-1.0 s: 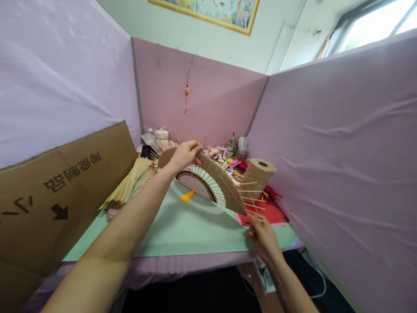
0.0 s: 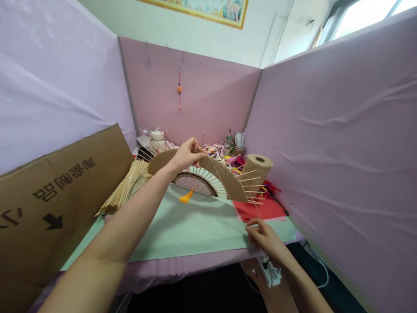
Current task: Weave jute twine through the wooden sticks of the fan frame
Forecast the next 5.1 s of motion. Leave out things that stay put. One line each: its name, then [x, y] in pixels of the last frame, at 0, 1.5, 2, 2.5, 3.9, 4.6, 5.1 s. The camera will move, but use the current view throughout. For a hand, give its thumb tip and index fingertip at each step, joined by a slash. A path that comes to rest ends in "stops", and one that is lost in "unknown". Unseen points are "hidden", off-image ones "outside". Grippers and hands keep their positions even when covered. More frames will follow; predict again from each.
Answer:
woven fan frame with wooden sticks: [197, 171] [196, 169] [196, 168] [189, 161] [193, 162] stops
strand of jute twine: [241, 220] [231, 172] [225, 161] [226, 161] [248, 170] [234, 179] [233, 178]
left hand: [208, 156]/[196, 148] [212, 154]/[203, 148] [209, 150]/[205, 140] [218, 161]/[226, 150] [224, 160]/[225, 158] [222, 170]/[233, 162] [227, 169]/[233, 165]
right hand: [243, 226]/[247, 227] [232, 177]/[228, 175] [228, 171]/[229, 162] [227, 172]/[228, 162] [255, 169]/[251, 169] [235, 187]/[231, 179] [235, 186]/[230, 178]

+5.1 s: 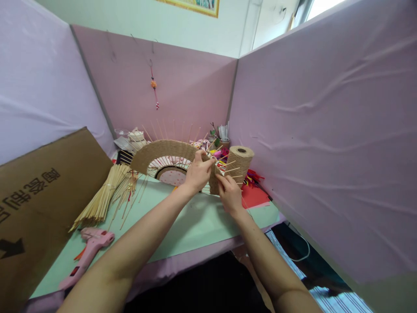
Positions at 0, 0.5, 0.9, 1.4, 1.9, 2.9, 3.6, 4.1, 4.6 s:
strand of jute twine: [217, 172] [220, 173] [225, 175] [224, 177] [223, 178] [226, 179] stops
left hand: [210, 165]/[215, 160] [214, 166]/[217, 160] [213, 169]/[216, 161] [218, 171]/[221, 164] [218, 175]/[221, 173] [206, 161]/[206, 155] [212, 166]/[221, 159] [214, 168]/[222, 169] [220, 171]/[221, 170]
right hand: [219, 180]/[215, 173] [223, 181]/[219, 174] [229, 181]/[224, 173] [227, 184]/[222, 177] [227, 186]/[222, 178] [228, 183]/[224, 181] [226, 183]/[221, 180] [229, 183]/[223, 180] [229, 185]/[224, 181]

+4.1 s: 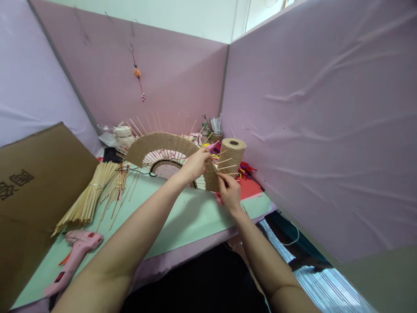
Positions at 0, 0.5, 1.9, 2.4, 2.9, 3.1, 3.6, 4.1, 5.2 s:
strand of jute twine: [218, 174] [218, 174] [216, 181] [220, 180] [220, 180] [218, 180] [217, 177] [217, 178] [218, 185]
left hand: [206, 162]/[213, 163] [212, 165]/[213, 164] [210, 161]/[210, 158] [209, 158]/[207, 159] [207, 160]/[208, 154] [206, 161]/[205, 152] [210, 170]/[218, 156] [214, 172]/[216, 171] [211, 170]/[215, 169]
right hand: [221, 177]/[215, 174] [221, 179]/[216, 175] [217, 187]/[213, 182] [221, 179]/[221, 187] [220, 179]/[220, 180] [219, 179]/[216, 179] [218, 178]/[215, 178] [218, 179]/[216, 179] [223, 191]/[217, 185]

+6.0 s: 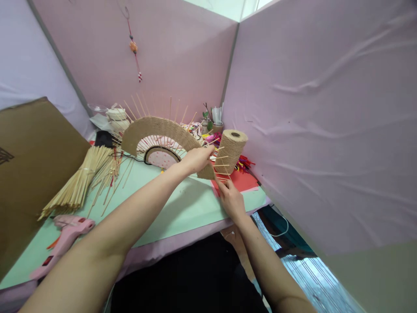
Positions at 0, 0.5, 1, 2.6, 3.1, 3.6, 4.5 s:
woven fan frame with wooden sticks: [166, 137] [163, 135] [161, 135] [160, 133] [174, 148] [172, 145] [174, 149]
strand of jute twine: [216, 177] [226, 173] [229, 178] [229, 182] [238, 203] [236, 200] [222, 182]
left hand: [209, 161]/[212, 157] [203, 161]/[206, 155] [203, 158]/[203, 153] [209, 137]/[202, 144] [192, 172]/[185, 172] [202, 170]/[203, 167] [208, 179]/[208, 175]
right hand: [221, 188]/[215, 176] [230, 185]/[221, 177] [227, 189]/[221, 183] [209, 185]/[208, 180] [214, 175]/[210, 183] [215, 182]/[213, 185] [218, 180]/[219, 184]

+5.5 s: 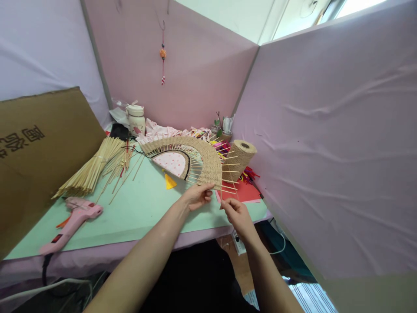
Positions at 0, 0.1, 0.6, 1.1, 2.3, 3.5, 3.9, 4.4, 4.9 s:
pink hot glue gun: [78, 217] [78, 217] [78, 217] [78, 217] [78, 217] [40, 229] [172, 205] [196, 207] [196, 207]
left hand: [216, 184]/[212, 184] [217, 184]/[213, 184] [217, 184]/[215, 185] [215, 193]/[217, 194] [215, 190]/[212, 191] [53, 241]/[56, 231] [177, 212]/[181, 216] [200, 215]/[200, 220] [201, 214]/[200, 219]
right hand: [221, 199]/[222, 209] [219, 203]/[219, 212] [219, 199]/[219, 205] [223, 193]/[223, 197] [220, 196]/[218, 203] [221, 197]/[222, 209] [222, 195]/[220, 205] [222, 195]/[218, 200] [222, 195]/[218, 201]

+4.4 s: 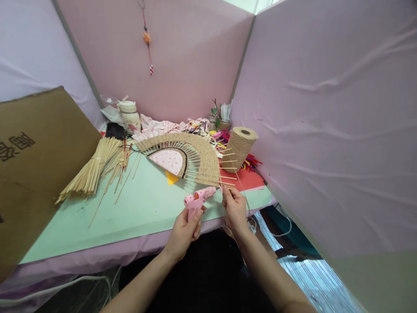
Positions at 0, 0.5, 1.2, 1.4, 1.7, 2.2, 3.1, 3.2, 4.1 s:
pink hot glue gun: [197, 201] [198, 201] [200, 202] [199, 204] [199, 206] [95, 227] [196, 203] [199, 202] [201, 202]
right hand: [224, 186]/[220, 191] [224, 186]/[220, 192] [224, 186]/[220, 191] [224, 186]/[220, 191] [224, 186]/[221, 193] [223, 188]/[225, 200] [224, 186]/[223, 197] stops

